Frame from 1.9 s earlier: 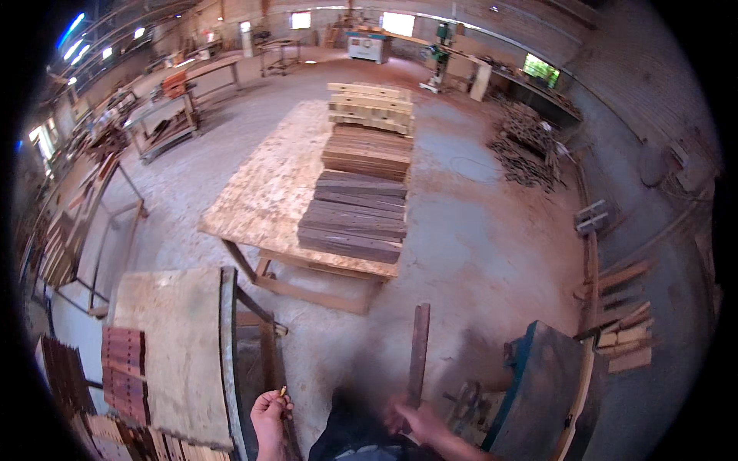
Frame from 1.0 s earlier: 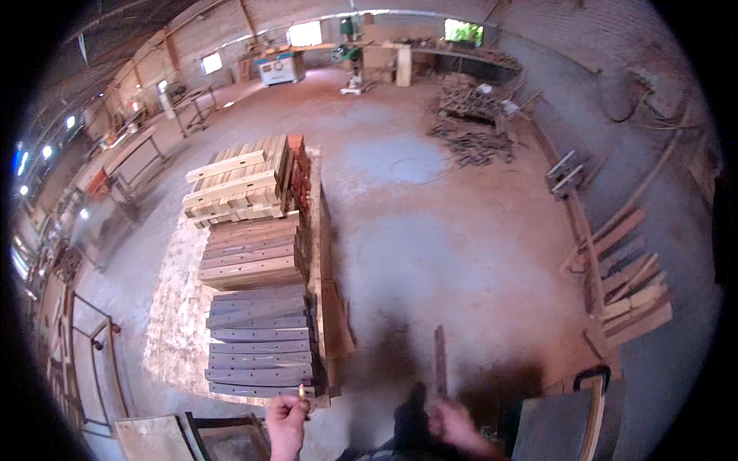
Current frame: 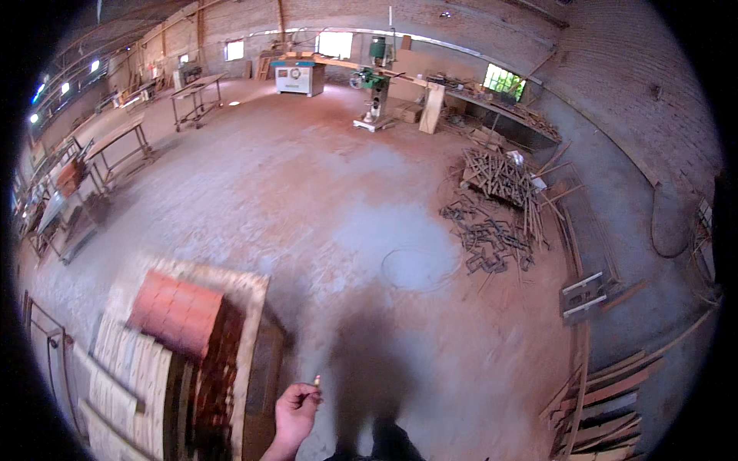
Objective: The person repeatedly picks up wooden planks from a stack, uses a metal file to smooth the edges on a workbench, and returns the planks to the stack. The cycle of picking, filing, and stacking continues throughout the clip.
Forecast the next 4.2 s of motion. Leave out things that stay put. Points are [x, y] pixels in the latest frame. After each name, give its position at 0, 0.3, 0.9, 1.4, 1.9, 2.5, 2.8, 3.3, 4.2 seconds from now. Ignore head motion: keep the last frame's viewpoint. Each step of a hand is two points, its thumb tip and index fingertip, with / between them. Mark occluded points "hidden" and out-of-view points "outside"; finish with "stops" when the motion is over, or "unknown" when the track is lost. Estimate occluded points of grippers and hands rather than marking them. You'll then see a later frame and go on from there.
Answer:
dark wooden push stick: [453, 409] [462, 365] hidden hidden hidden [165, 196] [116, 202] [103, 217] [47, 238]
small brass-colored piece: [317, 380] [304, 291] [230, 233] [196, 201] [151, 211] hidden hidden hidden [47, 299]
left hand: [315, 396]/[316, 394] [305, 304]/[305, 301] [257, 225]/[256, 227] [199, 201]/[197, 204] [154, 210]/[154, 212] [149, 282]/[153, 285] [122, 279]/[125, 283] [69, 288]/[70, 292] [46, 301]/[47, 301]
right hand: outside [457, 377]/[458, 384] [355, 210]/[358, 217] [296, 187]/[301, 193] [216, 174]/[221, 179] [168, 195]/[173, 199] [122, 202]/[124, 202] [105, 217]/[106, 217] [49, 237]/[50, 237]

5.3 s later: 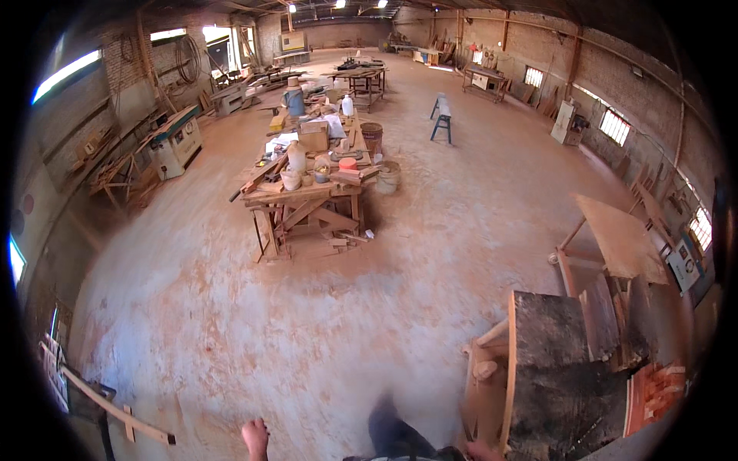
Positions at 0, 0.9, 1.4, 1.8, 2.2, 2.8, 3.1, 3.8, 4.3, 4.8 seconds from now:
dark wooden push stick: hidden hidden [388, 395] [336, 429] outside outside outside hidden hidden hidden
left hand: [260, 420]/[264, 425] [314, 174]/[313, 175] [344, 172]/[348, 167] [381, 274]/[389, 274] [400, 348]/[403, 349] outside outside outside unknown
right hand: [463, 441]/[464, 447] [411, 394]/[405, 398] [360, 392]/[347, 400] [315, 418]/[301, 416] outside outside outside unknown

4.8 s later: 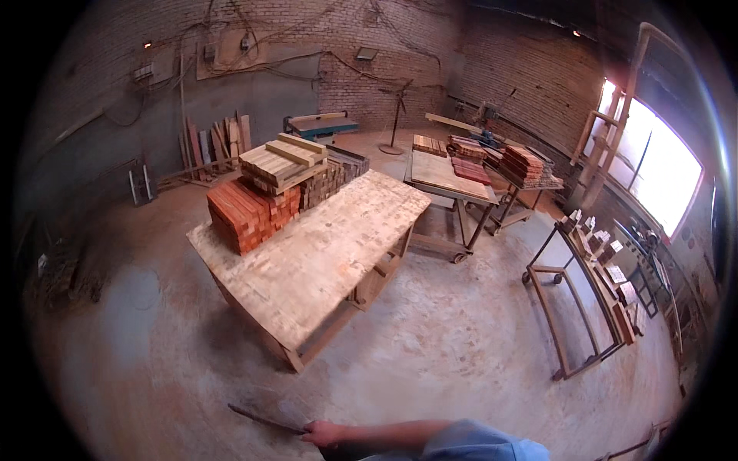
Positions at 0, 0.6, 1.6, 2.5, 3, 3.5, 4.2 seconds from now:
dark wooden push stick: [270, 421] [163, 308] [200, 188] [265, 165] [290, 163] [311, 155] [290, 134]
left hand: outside [149, 397]/[154, 400] [167, 221]/[169, 224] [230, 182]/[233, 185] [271, 171]/[275, 173] [308, 156]/[311, 160] [347, 149]/[351, 155]
right hand: [303, 437]/[306, 435] [174, 324]/[183, 330] [192, 196]/[193, 204] [250, 168]/[249, 174] [275, 160]/[273, 166] [294, 151]/[293, 156] [290, 141]/[285, 141]

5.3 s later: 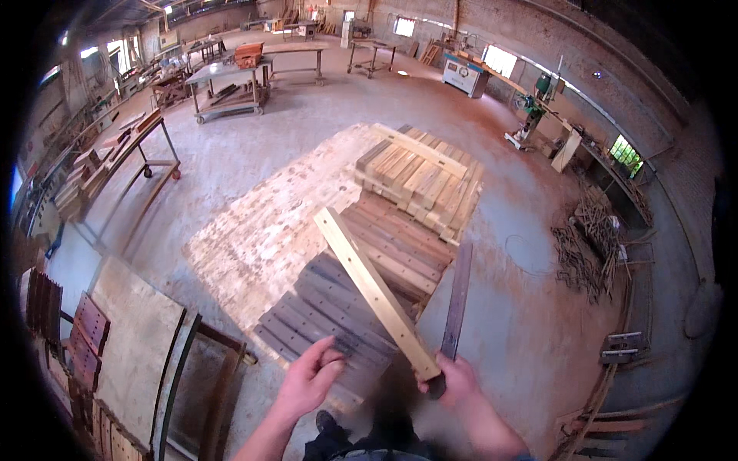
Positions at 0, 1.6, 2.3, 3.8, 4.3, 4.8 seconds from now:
dark wooden push stick: [457, 305] outside hidden hidden hidden hidden
pale wooden plank with holes: [375, 294] outside hidden hidden outside outside
left hand: [336, 363]/[331, 341] outside unknown

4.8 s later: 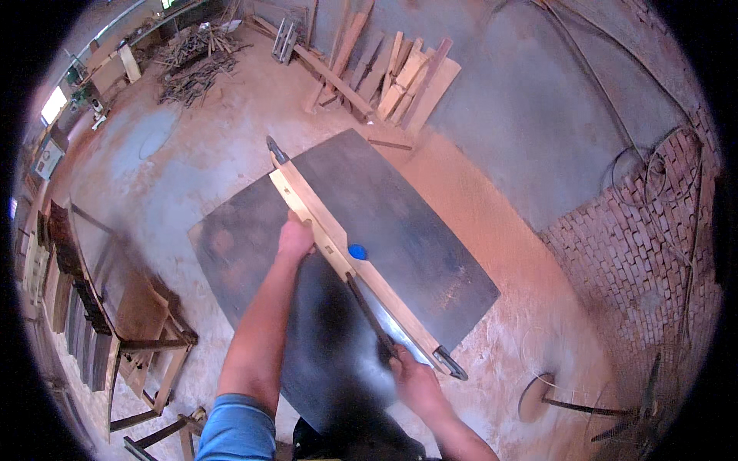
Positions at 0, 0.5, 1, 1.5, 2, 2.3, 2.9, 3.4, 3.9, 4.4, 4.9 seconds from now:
dark wooden push stick: [372, 318] [334, 298] [355, 334] [252, 404] [214, 432] [206, 439] [185, 375] [177, 322] hidden hidden hidden
pale wooden plank with holes: [312, 225] [287, 193] [227, 364] outside outside outside hidden hidden hidden hidden hidden
pale wooden plank with holes: hidden hidden [28, 259] [28, 259] [28, 259] [28, 259] [28, 259] [28, 259] [28, 259] [31, 257] [30, 237]
left hand: [308, 220]/[301, 221] [301, 210]/[296, 210] [243, 378]/[249, 374] outside outside outside outside [78, 381]/[72, 380] [33, 275]/[29, 271] [32, 265]/[30, 260] [29, 242]/[32, 240]
right hand: [394, 361]/[397, 346] [364, 344]/[369, 331] [384, 373]/[390, 352] [285, 426]/[295, 404] [235, 444]/[237, 424] [223, 448]/[223, 431] [207, 391]/[217, 380] [190, 348]/[205, 343] [199, 348]/[217, 346] [201, 351]/[219, 351] [203, 366]/[220, 362]

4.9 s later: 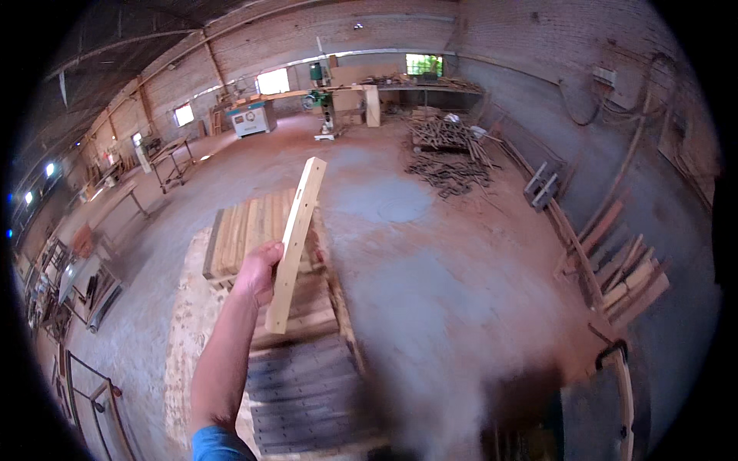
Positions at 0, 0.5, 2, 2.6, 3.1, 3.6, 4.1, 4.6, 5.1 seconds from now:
dark wooden push stick: hidden outside hidden hidden outside [605, 459] [605, 426] outside outside
pale wooden plank with holes: [294, 244] [508, 435] [605, 459] [601, 447] [604, 427] [597, 402] [593, 369] [572, 444] hidden
left hand: [282, 247]/[290, 249] [495, 434]/[502, 430] [603, 460]/[599, 455] [599, 449]/[592, 442] [602, 427]/[597, 422] [595, 401]/[589, 398] [595, 376]/[582, 372] [566, 459]/[564, 448] unknown

